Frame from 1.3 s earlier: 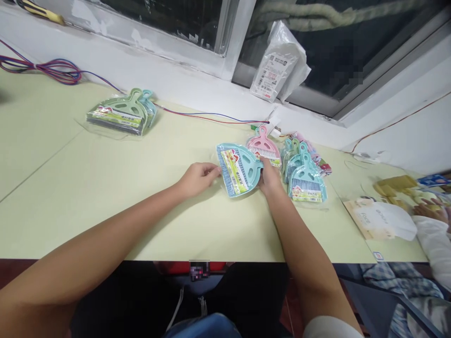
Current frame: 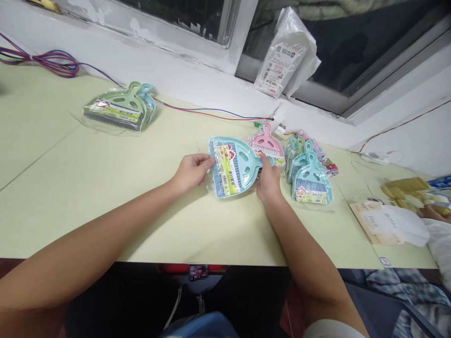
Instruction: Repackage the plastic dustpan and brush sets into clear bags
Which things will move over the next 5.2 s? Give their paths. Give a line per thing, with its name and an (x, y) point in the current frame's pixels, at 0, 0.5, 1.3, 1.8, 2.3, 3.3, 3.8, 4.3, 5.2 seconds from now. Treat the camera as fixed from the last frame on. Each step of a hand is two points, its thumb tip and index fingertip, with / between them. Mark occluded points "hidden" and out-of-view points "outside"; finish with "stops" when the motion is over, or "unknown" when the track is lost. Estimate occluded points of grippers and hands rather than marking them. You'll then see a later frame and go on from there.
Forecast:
light blue hand brush: (236, 166) (236, 166) (225, 158) (226, 159) (200, 134) (239, 159) (241, 158) (225, 170) (203, 174)
light blue dustpan: (235, 168) (235, 168) (225, 162) (225, 162) (198, 138) (237, 162) (240, 160) (225, 173) (203, 185)
printed paper label card: (228, 169) (228, 169) (216, 161) (216, 161) (193, 136) (218, 164) (192, 141) (187, 139) (187, 139)
clear plastic bag: (233, 167) (233, 167) (225, 157) (238, 150) (260, 138) (254, 126) stops
left hand: (216, 160)/(217, 165) (218, 160)/(217, 166) (212, 158)/(207, 159) (211, 155)/(206, 159) (186, 137)/(184, 141) (196, 143)/(195, 147) (183, 139)/(172, 134) (218, 163)/(219, 156) (211, 177)/(210, 174)
right hand: (261, 153)/(260, 160) (260, 153)/(260, 160) (247, 166)/(246, 167) (253, 159)/(255, 162) (273, 150)/(276, 153) (252, 158)/(253, 157) (256, 158)/(258, 156) (241, 160)/(241, 162) (229, 181)/(225, 166)

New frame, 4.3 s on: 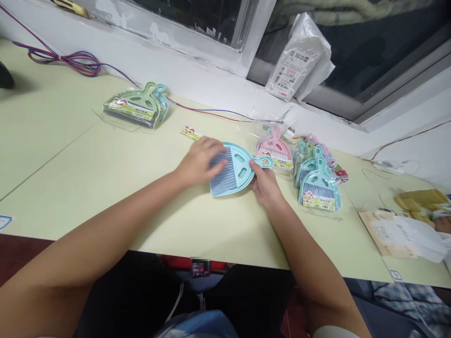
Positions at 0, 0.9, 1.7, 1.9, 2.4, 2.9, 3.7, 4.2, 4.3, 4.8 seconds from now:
light blue hand brush: (233, 170) (211, 173) (208, 171) (208, 167) (196, 153) (202, 162) (207, 164) (210, 162) (208, 161) (188, 170)
light blue dustpan: (233, 173) (211, 183) (212, 185) (214, 186) (231, 171) (239, 171) (250, 183) (253, 179) (253, 179) (249, 183)
left hand: (227, 163)/(228, 155) (219, 176)/(218, 173) (218, 173)/(215, 171) (220, 171)/(218, 170) (208, 156)/(209, 155) (208, 153)/(205, 153) (213, 154)/(210, 153) (214, 151)/(211, 150) (212, 149)/(208, 149) (198, 155)/(189, 155)
right hand: (249, 160)/(249, 163) (236, 181)/(233, 166) (231, 186)/(225, 175) (231, 186)/(225, 179) (259, 174)/(252, 162) (245, 183)/(238, 182) (247, 173)/(242, 172) (214, 194)/(216, 196) (217, 194)/(220, 195) (241, 170)/(244, 175)

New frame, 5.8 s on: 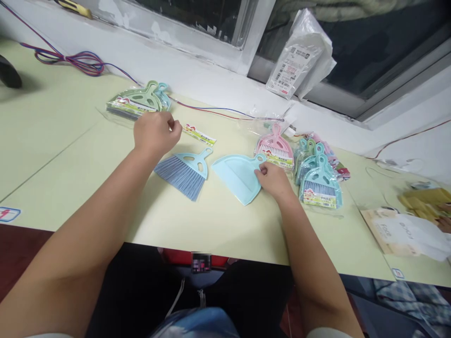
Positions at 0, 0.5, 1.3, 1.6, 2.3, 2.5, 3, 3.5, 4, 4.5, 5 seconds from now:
light blue dustpan: (239, 177) (240, 181) (226, 182) stops
left hand: (176, 125)/(174, 128) (196, 155)/(190, 150) (198, 139)/(196, 136) (159, 116)/(161, 118) stops
right hand: (258, 171)/(258, 174) (252, 167)/(247, 164) (245, 163)/(242, 159) (257, 158)/(256, 158) (257, 160)/(257, 159) (257, 161)/(257, 159) (256, 161)/(257, 159) (256, 160)/(257, 160) (253, 163)/(256, 162) stops

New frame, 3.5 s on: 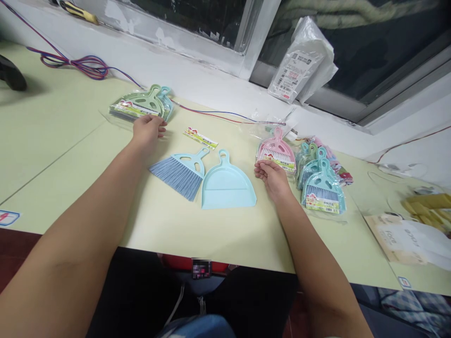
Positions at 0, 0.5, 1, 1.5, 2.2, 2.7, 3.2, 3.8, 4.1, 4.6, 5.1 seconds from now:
printed paper label card: (202, 139) (202, 139) (202, 139) (202, 139) (202, 139) (202, 139) (190, 138) (172, 136) (177, 137) (190, 140) (190, 140)
left hand: (161, 120)/(163, 122) (162, 120)/(163, 122) (162, 120)/(163, 122) (162, 120)/(163, 121) (163, 121)/(164, 122) (183, 133)/(181, 126) unknown
right hand: (258, 164)/(259, 164) (255, 167)/(258, 165) (254, 167)/(259, 166) (253, 166)/(261, 167) (255, 167)/(257, 165) (254, 167)/(257, 165) (254, 167)/(256, 165) (253, 167)/(257, 165) (254, 167)/(256, 165) (243, 173)/(244, 173) (243, 176)/(244, 175)

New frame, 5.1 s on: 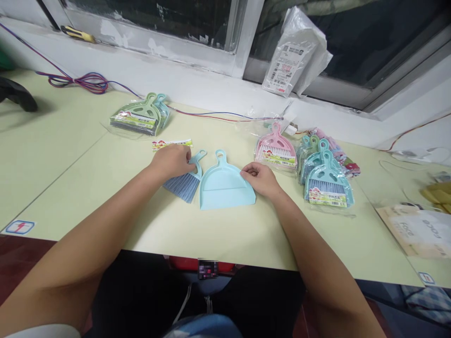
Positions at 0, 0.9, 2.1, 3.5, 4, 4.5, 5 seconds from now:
light blue hand brush: (183, 177) (177, 172) (174, 164) (203, 186) (202, 185) (203, 182) (205, 186)
light blue dustpan: (226, 186) (226, 185) (220, 183) (206, 191) (204, 190) (205, 186) (207, 190)
left hand: (192, 167)/(187, 163) (186, 162)/(182, 159) (180, 151)/(176, 147) (210, 171)/(209, 168) (210, 172)/(211, 167) (211, 171)/(215, 168) (217, 177)/(223, 174)
right hand: (242, 174)/(242, 174) (242, 175)/(242, 175) (240, 176)/(240, 177) (223, 185)/(220, 179) (222, 185)/(219, 179) (227, 157)/(227, 160) (226, 166)/(229, 165)

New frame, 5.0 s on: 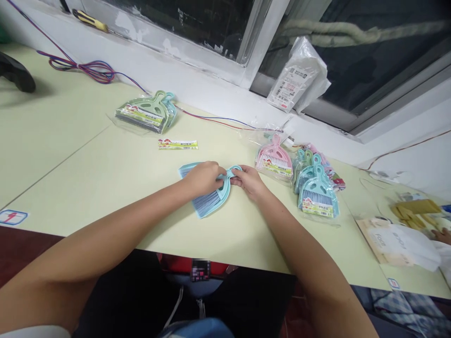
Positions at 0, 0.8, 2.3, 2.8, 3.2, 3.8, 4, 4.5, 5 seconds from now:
light blue hand brush: (209, 188) (221, 185) hidden (243, 191) stops
light blue dustpan: (210, 192) (220, 188) hidden (242, 193) stops
printed paper label card: (178, 145) (178, 145) (197, 154) (228, 160) (231, 165) (231, 165) (233, 164) (247, 186) (245, 190)
left hand: (221, 180)/(226, 177) (180, 134)/(181, 133) (190, 150)/(187, 137) (223, 155)/(220, 148) (225, 152)/(222, 154) (222, 146)/(223, 158) (219, 143)/(216, 156) (214, 141)/(201, 153) (216, 144)/(203, 156)
right hand: (229, 170)/(233, 170) (239, 172)/(246, 167) unknown

